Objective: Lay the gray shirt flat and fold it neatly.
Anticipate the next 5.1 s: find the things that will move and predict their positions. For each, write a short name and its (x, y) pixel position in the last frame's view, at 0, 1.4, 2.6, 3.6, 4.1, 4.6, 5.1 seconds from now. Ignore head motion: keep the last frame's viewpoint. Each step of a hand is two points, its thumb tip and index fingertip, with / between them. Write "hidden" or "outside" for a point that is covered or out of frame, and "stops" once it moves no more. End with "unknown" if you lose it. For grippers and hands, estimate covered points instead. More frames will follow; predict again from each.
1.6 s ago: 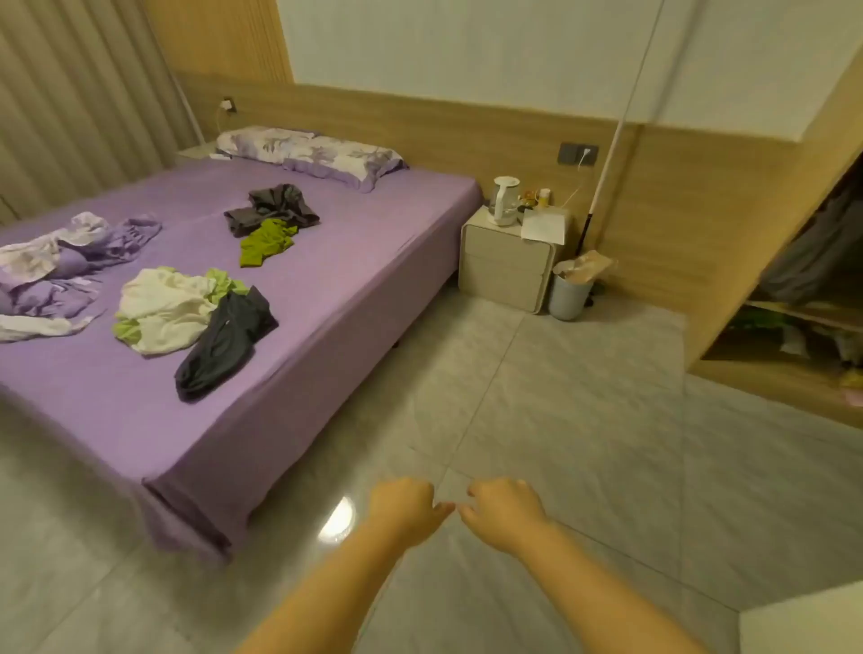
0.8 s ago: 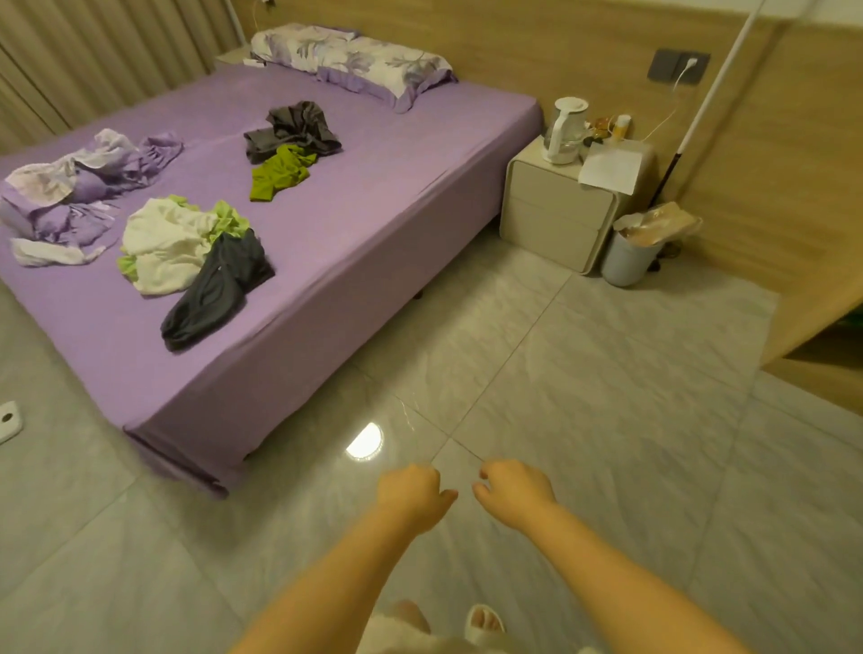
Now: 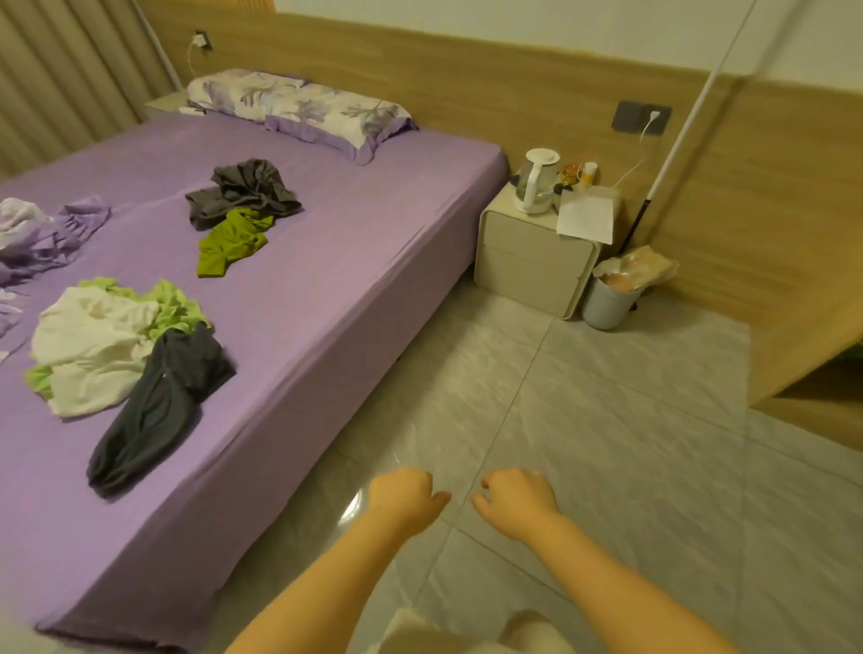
left hand: (447, 488)/(419, 500) (472, 299)/(458, 306) (438, 220)/(433, 236) (377, 204)/(370, 219) (356, 180)/(352, 194) (336, 171)/(332, 184) (315, 173)/(310, 187)
right hand: (476, 484)/(487, 484) (497, 286)/(506, 293) (449, 214)/(455, 219) (386, 189)/(390, 194) (367, 172)/(370, 178) (344, 168)/(346, 175) (320, 169)/(325, 175)

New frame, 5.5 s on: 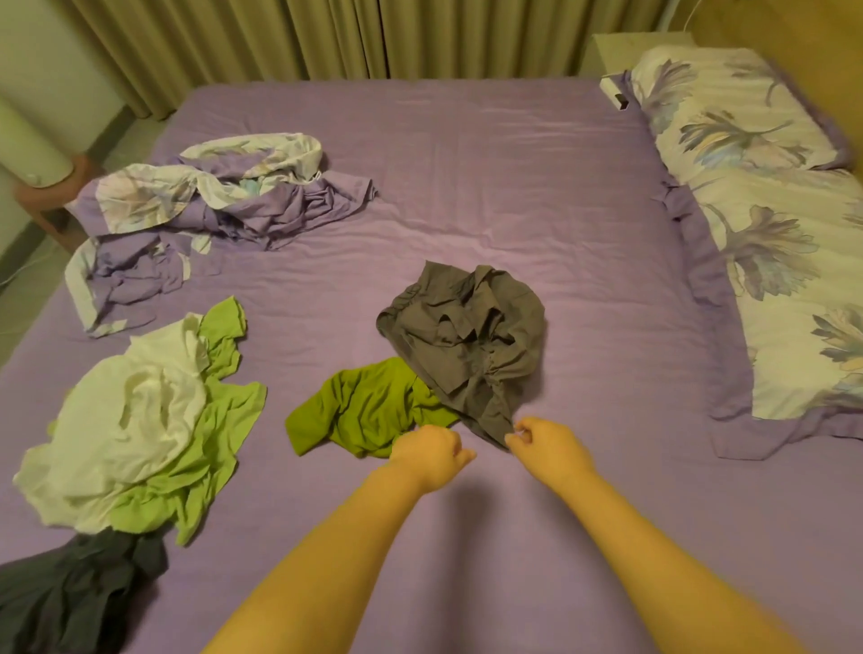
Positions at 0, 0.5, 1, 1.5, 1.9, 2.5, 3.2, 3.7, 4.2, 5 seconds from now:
gray collared button-up shirt: (465, 341) (464, 334) (458, 337) (470, 394) (478, 442) (607, 444) (693, 525) (673, 544) (689, 611) outside
left hand: (471, 446)/(448, 453) (472, 358)/(462, 361) (510, 353)/(491, 334) (531, 463)/(558, 431) (542, 546)/(535, 469) (569, 290)/(483, 205) outside/(773, 301) (650, 403)/(605, 397) (786, 441)/(730, 424) (619, 453)/(611, 495)
right hand: (509, 434)/(514, 427) (491, 363)/(500, 329) (529, 338)/(532, 317) (527, 397)/(558, 368) (553, 448)/(546, 418) (759, 350)/(719, 340) outside/(826, 263) (846, 385)/outside (785, 448)/(745, 385) outside

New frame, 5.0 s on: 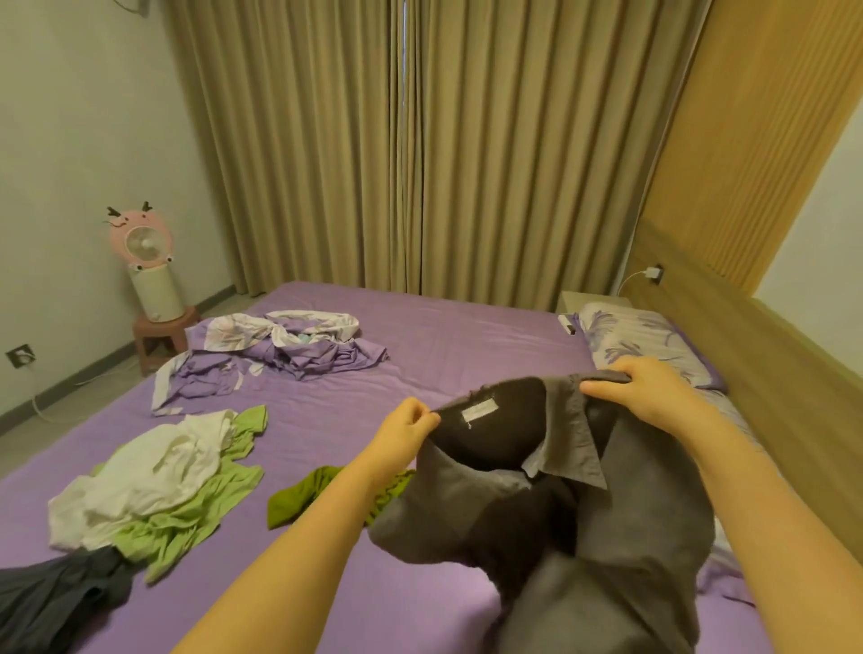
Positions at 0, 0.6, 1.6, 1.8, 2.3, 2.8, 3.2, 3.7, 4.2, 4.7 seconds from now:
gray collared button-up shirt: (573, 519) (467, 579) (472, 619) (474, 612) (466, 580) stops
olive green garment: (324, 496) (324, 496) (324, 496) (324, 496) (324, 496) (324, 496) (324, 496) (324, 496) (341, 501) (273, 503)
left hand: (436, 414)/(427, 426) (411, 414)/(373, 437) (459, 523)/(444, 486) (449, 520)/(447, 480) (445, 498)/(454, 480) (450, 542)/(451, 506) (442, 527)/(447, 499) (370, 477)/(375, 462) (370, 495)/(376, 470) (283, 473)/(273, 457)
right hand: (577, 383)/(601, 402) (564, 482)/(603, 521) (547, 540)/(553, 550) (548, 531)/(555, 540) (499, 524)/(509, 506) (473, 517)/(484, 504) (468, 511)/(480, 501) (384, 479)/(393, 460) (386, 485)/(388, 468) (374, 493)/(381, 478)

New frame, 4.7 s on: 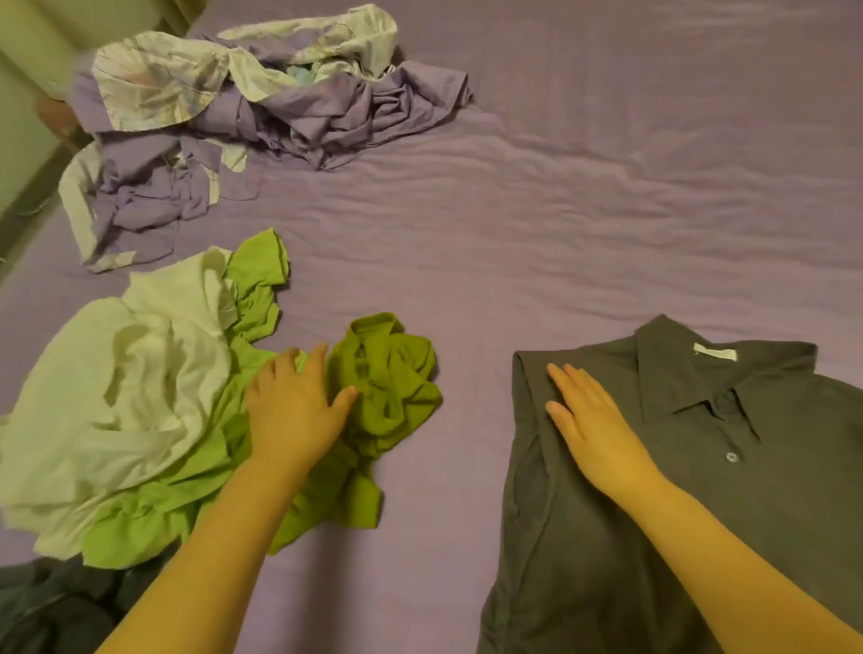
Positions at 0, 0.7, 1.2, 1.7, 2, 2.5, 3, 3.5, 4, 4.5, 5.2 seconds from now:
gray collared button-up shirt: (715, 519) (694, 513) (697, 553) (713, 584) (708, 588) (700, 582) (699, 589) (687, 582) (691, 594) (683, 582) (683, 582)
olive green garment: (348, 425) (332, 413) stops
left hand: (352, 381)/(319, 346) (496, 365)/(490, 330) (498, 525)/(474, 464) (491, 598)/(449, 522) (446, 645)/(447, 568) outside outside outside outside outside/(859, 641) (812, 595)/(758, 500)
right hand: (549, 403)/(550, 363) (512, 417)/(526, 374) (514, 519)/(526, 469) outside/(571, 614) outside outside outside outside outside outside (827, 480)/(823, 423)

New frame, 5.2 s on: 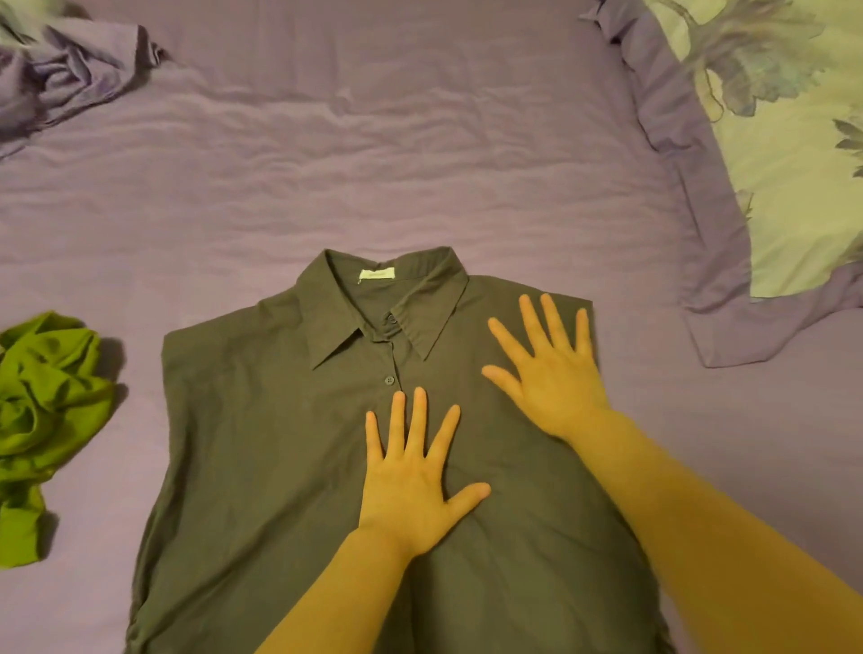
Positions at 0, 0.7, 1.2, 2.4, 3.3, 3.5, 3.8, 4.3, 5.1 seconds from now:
gray collared button-up shirt: (391, 479) (391, 479) (391, 479) (387, 441) (383, 365) (385, 367) (385, 367) (385, 367) (342, 381)
left hand: (487, 478)/(453, 403) (432, 584)/(418, 512) outside (325, 446)/(297, 443) (374, 325)/(370, 294) (373, 337)/(367, 300) (361, 343)/(360, 299) (227, 464)/(199, 415) (137, 466)/(129, 482)
right hand: (491, 367)/(499, 314) outside/(439, 604) outside (424, 440)/(453, 427) (409, 280)/(407, 248) (380, 327)/(388, 293) (374, 320)/(381, 284) (297, 457)/(327, 428) (312, 436)/(351, 395)

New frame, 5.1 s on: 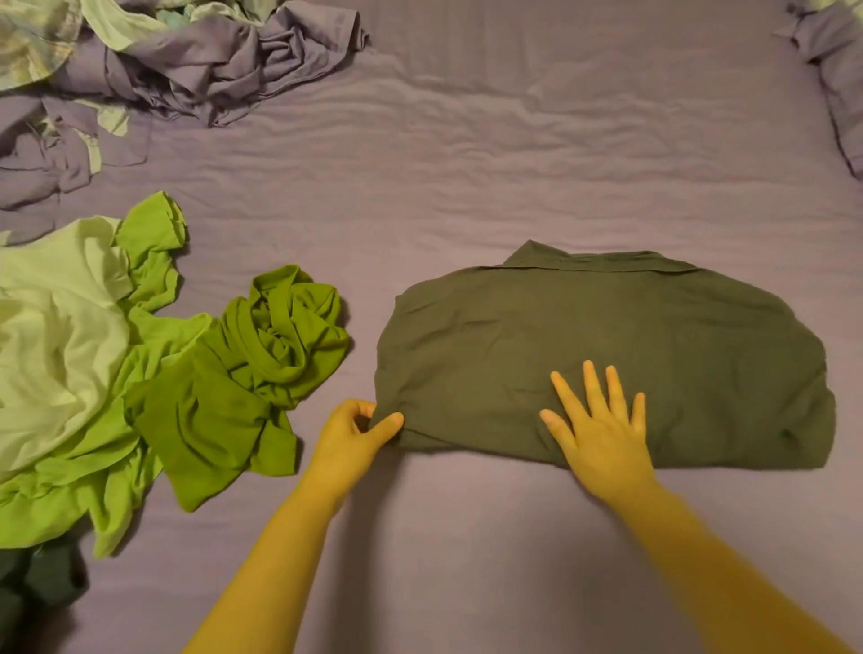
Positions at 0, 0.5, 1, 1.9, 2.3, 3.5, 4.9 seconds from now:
gray collared button-up shirt: (600, 364) (606, 365) (758, 350) (705, 371) (689, 375) (800, 423) outside
left hand: (398, 410)/(388, 423) (401, 298)/(426, 323) (570, 233)/(608, 256) (683, 362)/(688, 314) (687, 385)/(670, 330) (694, 379)/(673, 374) (519, 494)/(513, 478)
right hand: (545, 408)/(555, 378) (476, 362)/(490, 311) (616, 289)/(685, 195) (727, 349)/(735, 302) (699, 358)/(690, 323) (842, 408)/outside (614, 480)/(599, 445)

